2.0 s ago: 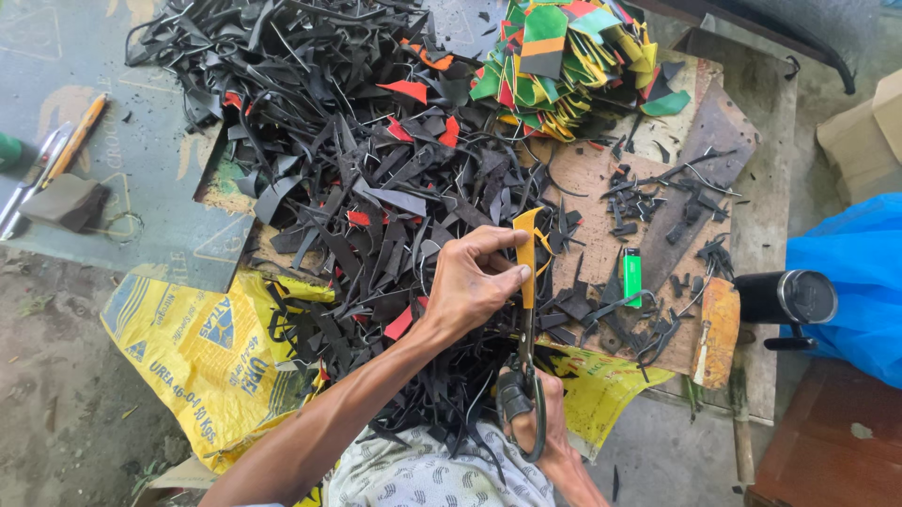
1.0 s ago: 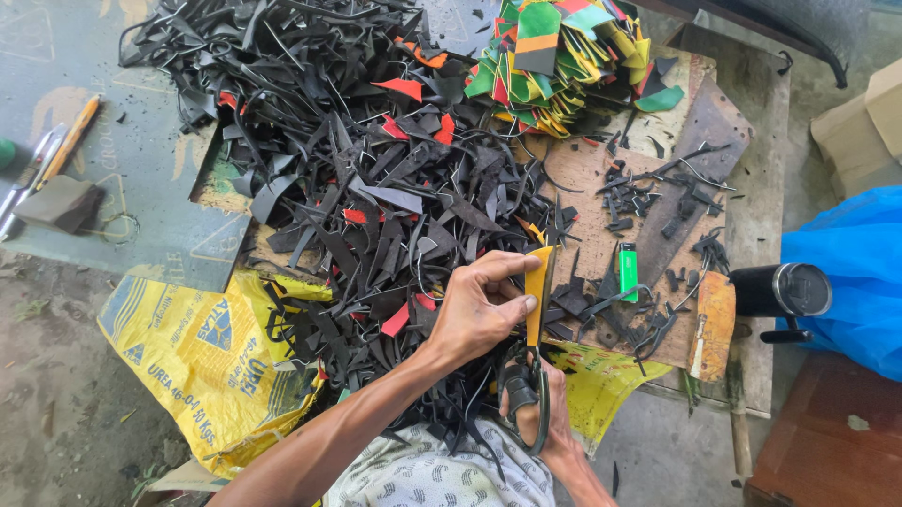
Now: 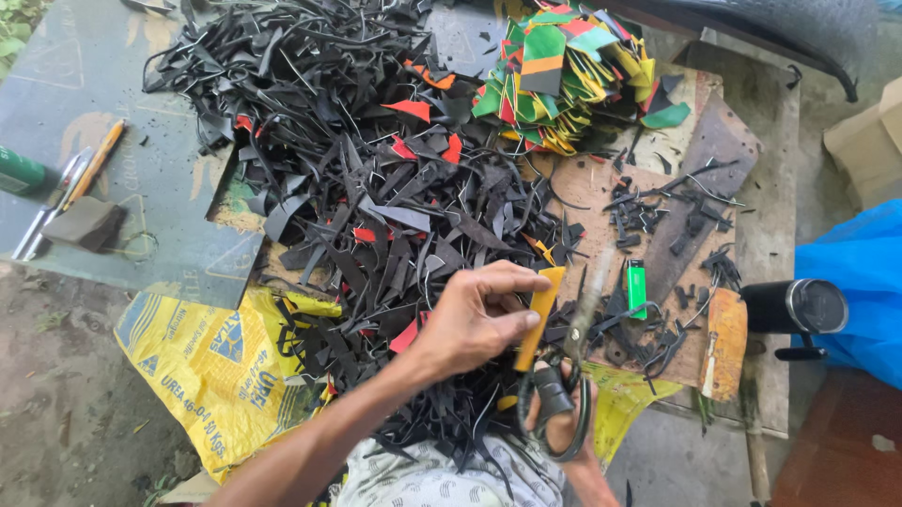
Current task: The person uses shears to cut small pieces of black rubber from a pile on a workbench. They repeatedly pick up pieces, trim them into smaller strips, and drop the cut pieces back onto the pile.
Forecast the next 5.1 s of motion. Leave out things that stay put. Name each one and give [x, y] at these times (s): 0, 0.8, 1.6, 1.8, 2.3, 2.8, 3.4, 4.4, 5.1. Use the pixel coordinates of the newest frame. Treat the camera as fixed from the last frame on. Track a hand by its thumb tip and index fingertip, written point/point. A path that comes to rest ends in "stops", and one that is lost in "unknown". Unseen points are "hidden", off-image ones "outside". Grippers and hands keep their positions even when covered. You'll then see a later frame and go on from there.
large black-handled shears: [571, 352] [539, 354] [541, 345] [591, 309] [603, 285] [581, 317] [547, 320] [532, 336] [547, 346]
small black rubber piece: hidden hidden [485, 258] [508, 281] [513, 293] [497, 223] hidden hidden hidden
tapered black rubber strip: hidden hidden hidden hidden hidden hidden hidden [473, 234] [440, 155]
left hand: [530, 321]/[544, 291] [411, 247]/[409, 221] [457, 260]/[467, 226] [479, 277]/[493, 252] [511, 291]/[510, 265] [507, 233]/[526, 212] [416, 224]/[417, 200] [462, 227]/[474, 206] [461, 173]/[456, 150]
right hand: [544, 370]/[533, 388] [515, 377]/[521, 395] [526, 378]/[514, 366] [557, 329]/[545, 332] [550, 299]/[550, 301] [546, 343]/[557, 358] [527, 350]/[531, 356] [519, 382]/[507, 359] [519, 368]/[532, 389]

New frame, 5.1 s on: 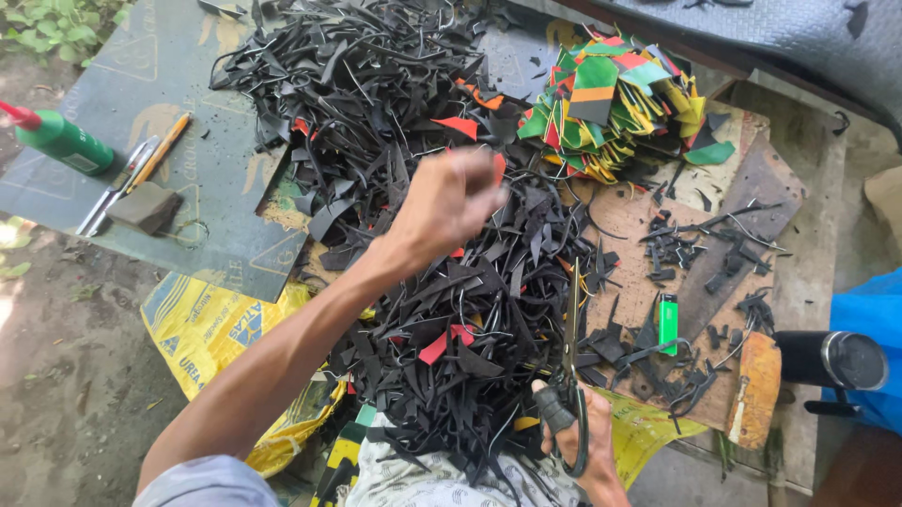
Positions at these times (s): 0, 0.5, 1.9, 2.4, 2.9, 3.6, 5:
large black-handled shears: [568, 369] [547, 353] [566, 368] [544, 378] [512, 390] [513, 377] [521, 384]
small black rubber piece: hidden [441, 262] [475, 262] [475, 257] [489, 267] [500, 292] [507, 300]
left hand: [502, 190]/[498, 168] [432, 252]/[432, 248] [470, 262]/[469, 250] [470, 270]/[470, 238] [478, 272]/[475, 255] [502, 300]/[507, 273] [507, 313]/[514, 284]
right hand: [538, 388]/[549, 411] [521, 371]/[532, 391] [535, 389]/[545, 400] [507, 413]/[513, 400] [484, 426]/[494, 413] [476, 402]/[494, 384] [510, 412]/[504, 414]

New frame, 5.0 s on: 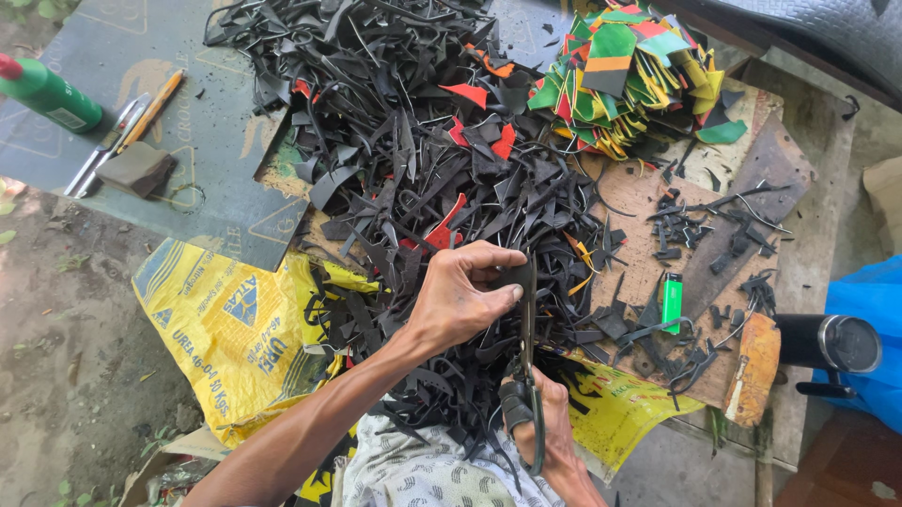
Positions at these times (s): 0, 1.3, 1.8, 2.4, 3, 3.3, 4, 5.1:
large black-handled shears: [526, 363] [526, 364] [533, 355] [536, 356] [536, 366] [536, 370] [536, 364] [604, 354]
small black rubber piece: [517, 279] [512, 248] [528, 264] [531, 272] [534, 279] [534, 286] [533, 290] hidden
left hand: [517, 291]/[524, 262] [510, 253]/[513, 221] [529, 276]/[534, 245] [533, 286]/[538, 255] [535, 294]/[539, 263] [535, 299]/[541, 268] [536, 304]/[544, 274] [517, 270]/[545, 243]
right hand: [514, 391]/[508, 392] [490, 392]/[505, 380] [491, 373]/[510, 358] [516, 375]/[516, 376] [521, 387]/[515, 391] [520, 391]/[515, 398] [516, 383]/[510, 386] [582, 368]/[578, 394]

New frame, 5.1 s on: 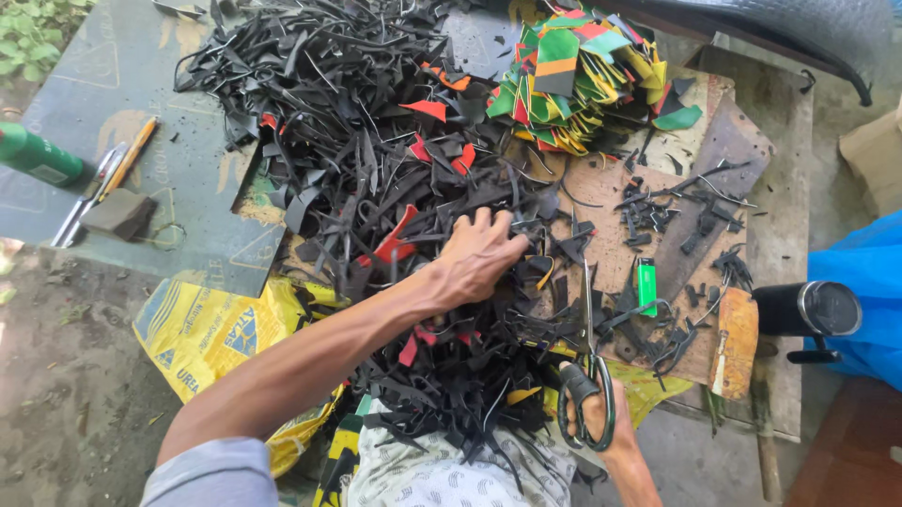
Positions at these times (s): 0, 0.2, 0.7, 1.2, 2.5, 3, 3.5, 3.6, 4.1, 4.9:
large black-handled shears: [591, 352] [571, 351] [592, 354] [507, 371] [520, 375] [505, 368] [535, 365] [578, 338] [497, 375] [504, 365]
long black rubber strip: hidden hidden hidden hidden [403, 295] [396, 275] [399, 256] [400, 252] [436, 267] [447, 264]
pile of black rubber scraps: [409, 211] [406, 233] [388, 252] [400, 271] [388, 220] stops
left hand: [494, 278]/[519, 248] [456, 273]/[460, 236] [298, 257]/[263, 221] [413, 322]/[397, 271] [376, 318]/[380, 299] [378, 272]/[390, 256] [385, 260]/[383, 255] [383, 261]/[383, 255] [423, 267]/[426, 266] [448, 280]/[429, 245]
right hand: [570, 369]/[570, 395] [556, 366]/[558, 393] [575, 375]/[582, 409] [480, 378]/[498, 401] [507, 396]/[531, 414] [484, 399]/[504, 410] [523, 420]/[500, 397] [592, 421]/[541, 388] [465, 402]/[471, 401] [479, 388]/[481, 394]

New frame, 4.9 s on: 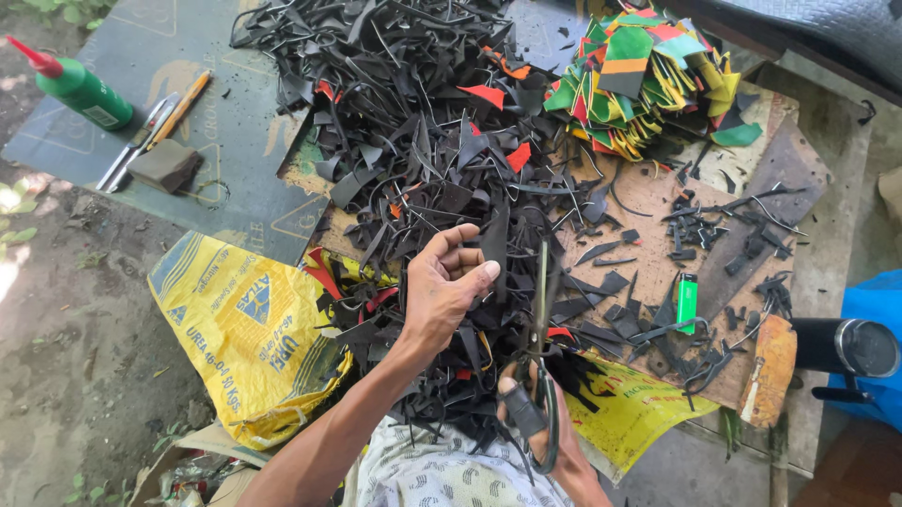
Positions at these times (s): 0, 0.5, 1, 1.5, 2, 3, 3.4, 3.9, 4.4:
large black-handled shears: [536, 359] [534, 363] [529, 366] [528, 367] [527, 372] [581, 347] [613, 332] [622, 300] [580, 321]
long black rubber strip: [495, 251] [503, 254] [496, 268] [497, 273] [501, 281] hidden hidden hidden hidden
pile of black rubber scraps: [440, 197] [440, 197] [440, 197] [440, 197] [440, 197] [438, 198] [446, 187] [459, 180] [432, 160]
left hand: [494, 267]/[477, 230] [488, 254]/[491, 243] [498, 278]/[500, 266] [502, 286]/[495, 273] [508, 291]/[502, 278] [464, 223]/[488, 185] [550, 147]/[573, 49] [486, 189]/[502, 170] [533, 106]/[546, 99]
right hand: [509, 379]/[508, 385] [506, 385]/[514, 388] [500, 387]/[518, 391] [503, 393]/[519, 396] [520, 399]/[511, 403] [560, 359]/[561, 384] [600, 363]/[598, 358] [598, 312]/[603, 339] [564, 344]/[576, 351]

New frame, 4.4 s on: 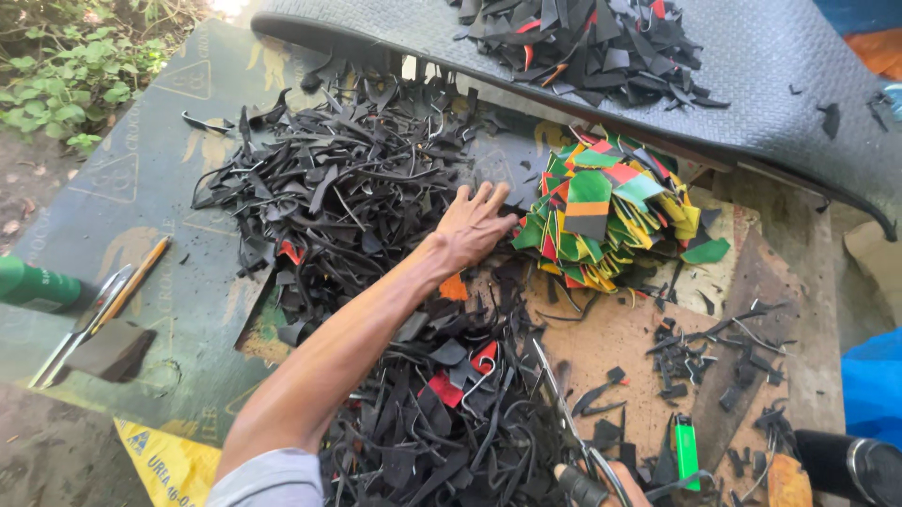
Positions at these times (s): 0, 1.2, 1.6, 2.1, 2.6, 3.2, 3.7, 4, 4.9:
large black-handled shears: [575, 437] [529, 347] [541, 253] [485, 170] [510, 280] [613, 449] [601, 467] [573, 467] [561, 492]
pile of black rubber scraps: [402, 296] [348, 233] [366, 237] [371, 239] [386, 307] [403, 409] [410, 391] [411, 405] [414, 398]
left hand: [500, 228]/[512, 219] [459, 151]/[454, 120] [395, 94]/[383, 83] [434, 161]/[413, 130] [463, 325]/[473, 291] [467, 487]/[471, 449] [390, 401]/[375, 367] [413, 426]/[418, 383] outside/[466, 419]
right hand: [561, 467]/[575, 472] [544, 336]/[555, 332] [534, 265]/[544, 256] [491, 191]/[499, 191] [526, 319]/[520, 314] [606, 491]/[597, 469] outside/[584, 497] [551, 496]/outside [528, 501]/outside

